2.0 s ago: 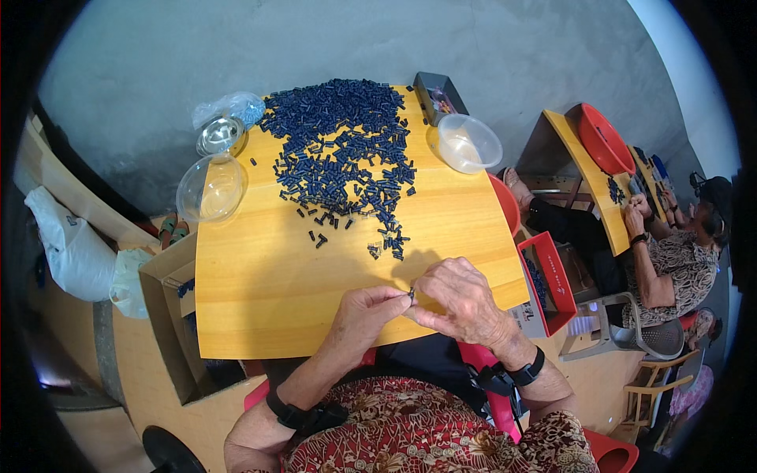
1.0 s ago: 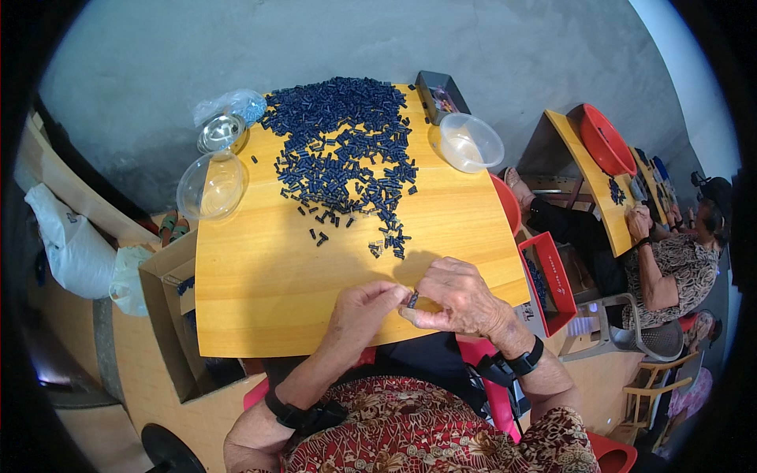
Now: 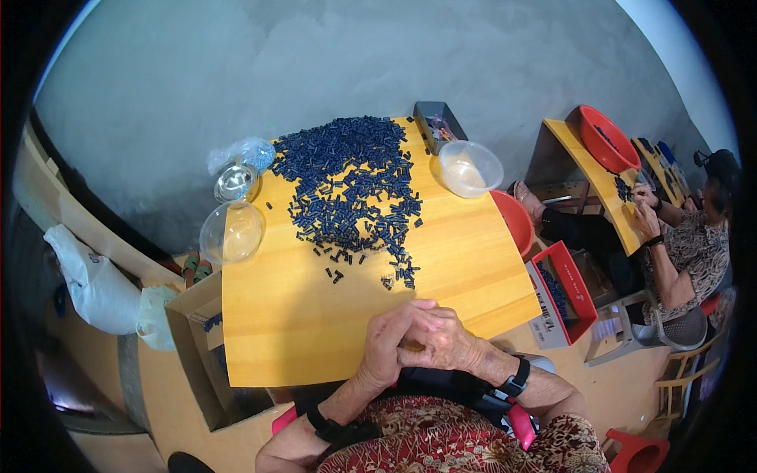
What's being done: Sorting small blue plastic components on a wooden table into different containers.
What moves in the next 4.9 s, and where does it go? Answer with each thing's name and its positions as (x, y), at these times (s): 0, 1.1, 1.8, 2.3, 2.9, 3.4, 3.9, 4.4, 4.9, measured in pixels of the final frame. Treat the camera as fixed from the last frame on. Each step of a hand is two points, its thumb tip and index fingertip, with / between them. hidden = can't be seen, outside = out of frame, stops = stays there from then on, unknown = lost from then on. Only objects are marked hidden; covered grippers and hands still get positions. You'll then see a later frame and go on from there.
small dark blue plastic clip: hidden (426, 307) (454, 285) (298, 317) (178, 326) hidden hidden hidden hidden
left hand: (408, 311)/(430, 326) (390, 304)/(405, 312) (409, 305)/(416, 310) (408, 327)/(408, 316) (179, 336)/(166, 322) (152, 323)/(153, 315) (281, 331)/(282, 323) (207, 252)/(213, 246) (349, 326)/(346, 301)
right hand: (397, 349)/(405, 337) (415, 314)/(436, 307) (447, 292)/(469, 287) (406, 346)/(421, 333) (420, 323)/(426, 317) (436, 314)/(434, 304) (430, 319)/(427, 307) (429, 324)/(423, 310) (428, 328)/(422, 311)

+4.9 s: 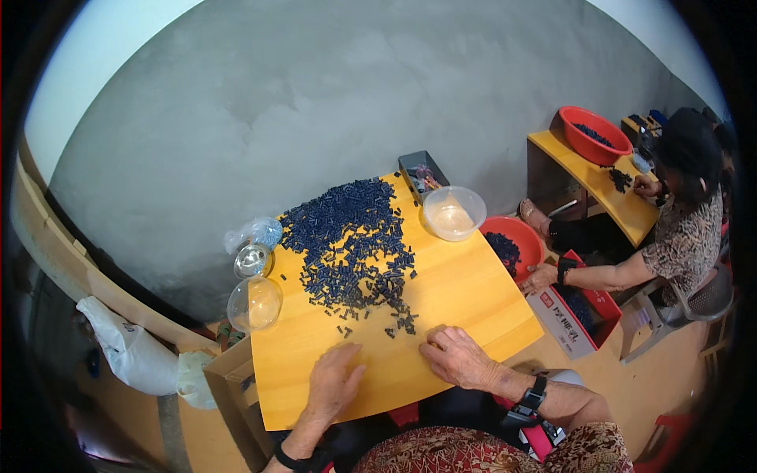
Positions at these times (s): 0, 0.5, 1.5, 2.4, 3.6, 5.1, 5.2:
left hand: (363, 371)/(358, 351) (426, 364)/(414, 326) (404, 358)/(387, 325) (391, 352)/(372, 323) (368, 352)/(354, 329) (354, 316)/(347, 300) (359, 318)/(350, 300)
right hand: (436, 365)/(427, 351) (432, 363)/(428, 353) (436, 363)/(427, 349) (434, 360)/(428, 349) (435, 333)/(428, 323) (418, 270)/(417, 265) (422, 268)/(420, 262)

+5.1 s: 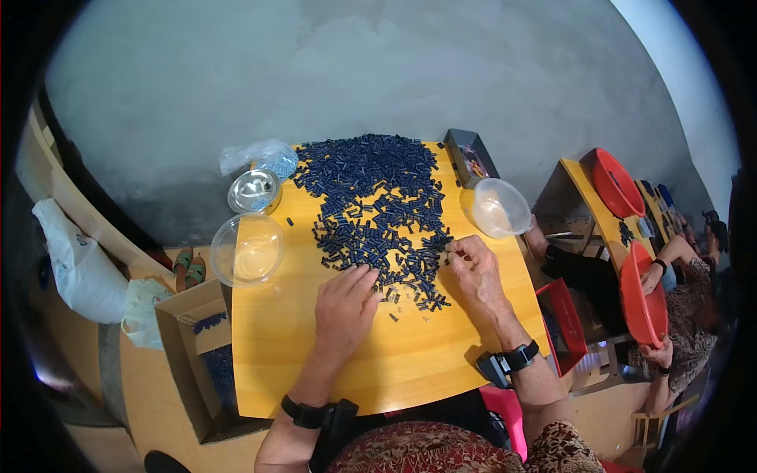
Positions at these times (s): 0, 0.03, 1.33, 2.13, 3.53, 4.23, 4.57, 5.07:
small dark blue plastic clip: (447, 261) (450, 261) hidden hidden (375, 281) (379, 288) stops
left hand: (375, 292)/(371, 272) (379, 295)/(374, 273) (376, 294)/(366, 268) (375, 293)/(366, 271) (373, 287)/(376, 283) (372, 290)/(376, 289) stops
right hand: (453, 258)/(452, 251) (456, 256)/(455, 249) (401, 255)/(396, 250) (393, 256)/(393, 248) (385, 287)/(387, 282) (380, 300)/(383, 283) (381, 296)/(383, 284) (386, 300)/(386, 283)

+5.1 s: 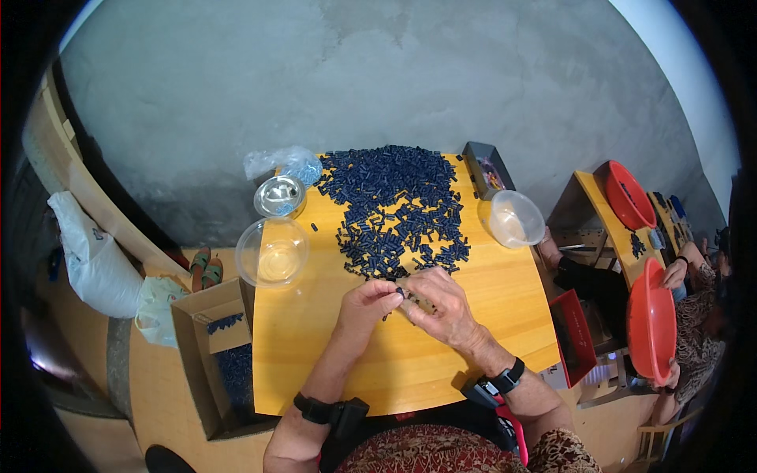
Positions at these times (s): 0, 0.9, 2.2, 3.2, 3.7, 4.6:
right hand: (406, 304)/(407, 288) (417, 305)/(418, 294) (468, 287)/(471, 273) (425, 317)/(423, 312) (413, 294)/(417, 291) (415, 295)/(417, 293)

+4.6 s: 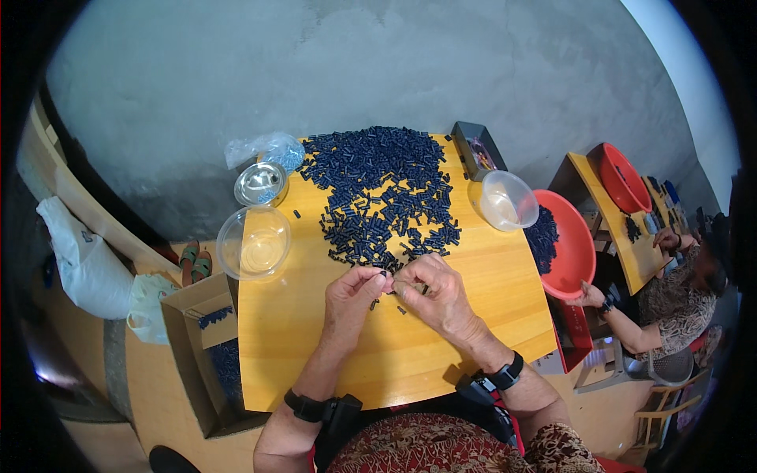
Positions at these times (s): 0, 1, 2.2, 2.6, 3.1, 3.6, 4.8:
small dark blue plastic clip: (384, 273) (423, 296) (423, 317) (422, 323) (401, 323) (381, 322) (415, 314)
left hand: (381, 279)/(386, 275) (420, 302)/(420, 294) (413, 315)/(419, 310) (410, 319)/(415, 317) (413, 344)/(417, 339) (382, 329)/(384, 324) (410, 322)/(409, 311)
right hand: (403, 283)/(406, 280) (439, 289)/(437, 287) (427, 326)/(433, 311) (424, 332)/(431, 317) (427, 353)/(431, 340) (461, 294)/(463, 287) (428, 330)/(432, 324)

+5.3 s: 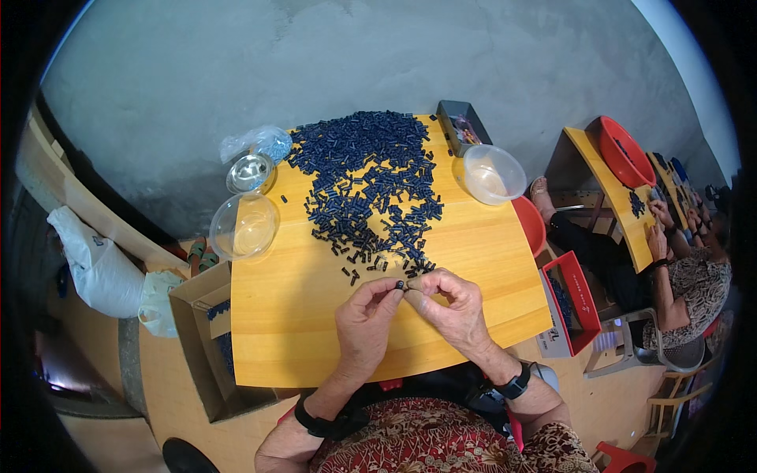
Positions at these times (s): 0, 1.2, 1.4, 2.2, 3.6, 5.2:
small dark blue plastic clip: (401, 285) (421, 290) (421, 292) (422, 294) (434, 299) hidden
right hand: (411, 298)/(414, 289) (434, 288)/(435, 284) (435, 291)/(437, 287) (438, 294)/(442, 290) (437, 309)/(443, 288) (441, 317)/(452, 314)

